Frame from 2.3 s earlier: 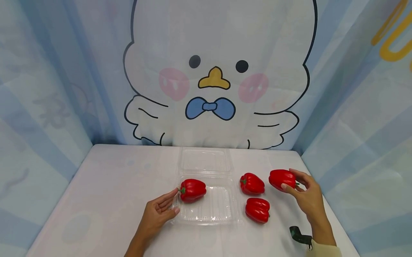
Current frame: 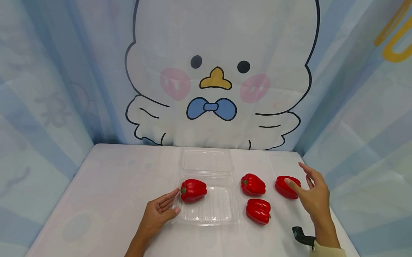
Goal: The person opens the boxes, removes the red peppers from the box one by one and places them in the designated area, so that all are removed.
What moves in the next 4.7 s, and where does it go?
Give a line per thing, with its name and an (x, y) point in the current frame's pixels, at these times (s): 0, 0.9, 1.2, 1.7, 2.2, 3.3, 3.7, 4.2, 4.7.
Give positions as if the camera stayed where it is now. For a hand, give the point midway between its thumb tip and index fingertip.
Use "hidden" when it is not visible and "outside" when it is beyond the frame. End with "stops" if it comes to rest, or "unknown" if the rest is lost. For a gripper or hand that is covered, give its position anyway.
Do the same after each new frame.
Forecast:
right hand: (294, 170) (273, 166) (262, 166) (242, 169) (225, 174) (204, 179) (198, 183) (193, 186) (191, 187)

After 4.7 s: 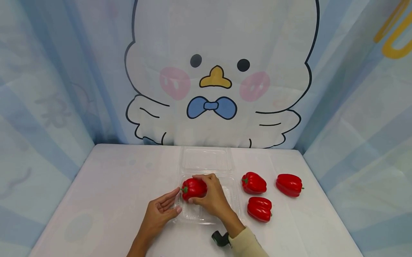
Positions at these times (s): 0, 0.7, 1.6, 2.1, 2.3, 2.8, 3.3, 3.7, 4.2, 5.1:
red bell pepper: (194, 189) (198, 188) (211, 184) (225, 184) (232, 183) (247, 183) (261, 185) (272, 185) (284, 189) (295, 203)
right hand: (192, 186) (197, 185) (211, 182) (225, 183) (231, 182) (247, 181) (261, 182) (272, 183) (285, 187) (295, 201)

